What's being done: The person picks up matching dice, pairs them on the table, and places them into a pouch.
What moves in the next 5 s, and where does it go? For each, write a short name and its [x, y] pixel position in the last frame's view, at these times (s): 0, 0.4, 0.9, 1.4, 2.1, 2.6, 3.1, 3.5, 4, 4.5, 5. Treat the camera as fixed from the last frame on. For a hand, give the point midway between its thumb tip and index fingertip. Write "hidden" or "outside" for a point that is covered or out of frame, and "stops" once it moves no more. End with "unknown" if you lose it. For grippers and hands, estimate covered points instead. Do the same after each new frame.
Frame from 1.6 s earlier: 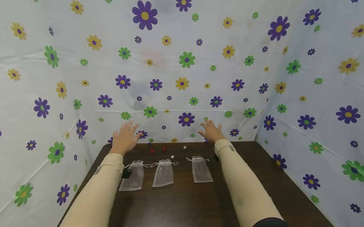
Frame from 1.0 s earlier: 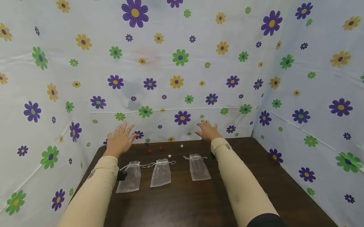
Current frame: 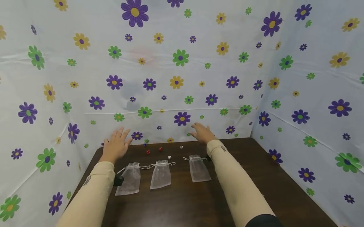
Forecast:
sheer white drawstring pouch: [161, 175] [161, 175] [161, 175] [161, 175] [160, 159] [162, 163] [162, 168] stops
left hand: [128, 135] [130, 140] [147, 164] [151, 176] [153, 159] [154, 168] [155, 174] [155, 174] [154, 173] [154, 174] [150, 171]
right hand: [190, 130] [185, 135] [174, 161] [167, 172] [166, 158] [168, 165] [170, 172] stops

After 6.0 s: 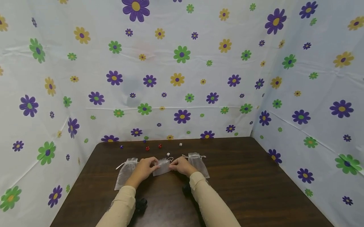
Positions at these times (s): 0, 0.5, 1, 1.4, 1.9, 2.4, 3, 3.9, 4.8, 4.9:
small white die: [168, 154] [168, 154] [168, 154] [168, 154] [168, 153] [164, 150] [161, 154] [166, 155] [172, 157] [172, 157]
right hand: [168, 170] [168, 170] [171, 165] [166, 155] [166, 154] [161, 151] [158, 156] [164, 156] [171, 159] [171, 159]

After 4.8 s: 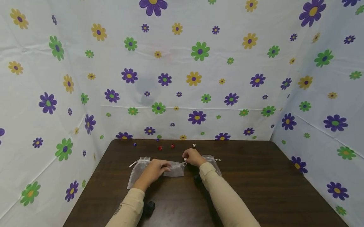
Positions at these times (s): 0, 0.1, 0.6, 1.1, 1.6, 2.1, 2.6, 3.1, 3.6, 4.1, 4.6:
small white die: [194, 145] [194, 145] [194, 145] [193, 145] [193, 145] [193, 145] [191, 146] [190, 156] [187, 159] stops
right hand: [184, 161] [184, 161] [194, 147] [194, 144] [194, 146] [194, 146] [191, 148] [188, 158] [186, 162] stops

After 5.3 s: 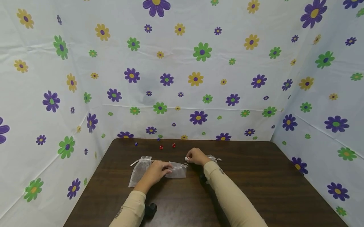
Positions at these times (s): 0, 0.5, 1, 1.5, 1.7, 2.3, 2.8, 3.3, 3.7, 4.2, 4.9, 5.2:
small white die: [186, 158] [186, 158] [186, 158] [185, 158] [186, 156] [178, 145] [176, 150] [175, 157] [178, 175] stops
right hand: [187, 162] [185, 162] [185, 162] [185, 161] [185, 159] [176, 147] [174, 153] [173, 160] [174, 159] [181, 155] [187, 161] [187, 162]

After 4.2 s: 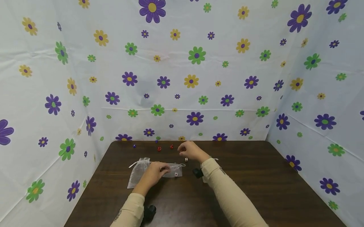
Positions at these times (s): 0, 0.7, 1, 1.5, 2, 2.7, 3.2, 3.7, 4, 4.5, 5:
sheer white drawstring pouch: [173, 170] [173, 170] [172, 170] [173, 170] [172, 170] [172, 170] [172, 170] [171, 170] [170, 171] [169, 164] [169, 166]
small white die: [176, 174] [174, 174] [174, 174] [174, 174] [174, 175] [175, 174] [174, 173] [174, 174] [173, 174] [172, 169] [166, 176]
small white die: [186, 159] [186, 159] [186, 159] [186, 159] [186, 159] [180, 153] [172, 154] [170, 174] [170, 174] [169, 168] [163, 176]
left hand: [169, 172] [168, 172] [168, 172] [168, 172] [167, 172] [167, 172] [168, 171] [167, 171] [167, 170] [165, 163] [164, 158]
right hand: [178, 154] [184, 161] [185, 162] [185, 162] [185, 163] [178, 155] [170, 156] [172, 163] [173, 169] [173, 161] [173, 157]

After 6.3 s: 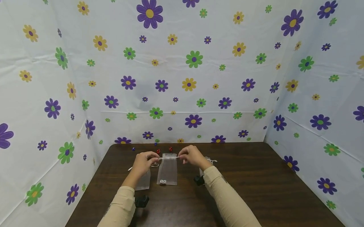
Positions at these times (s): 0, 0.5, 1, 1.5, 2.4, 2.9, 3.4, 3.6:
left hand: [157, 160] [157, 160] [157, 161] [157, 161] [161, 162] [160, 167] [148, 162] [138, 164]
right hand: [178, 159] [179, 158] [179, 159] [180, 159] [179, 160] [178, 163] [173, 160] [162, 164]

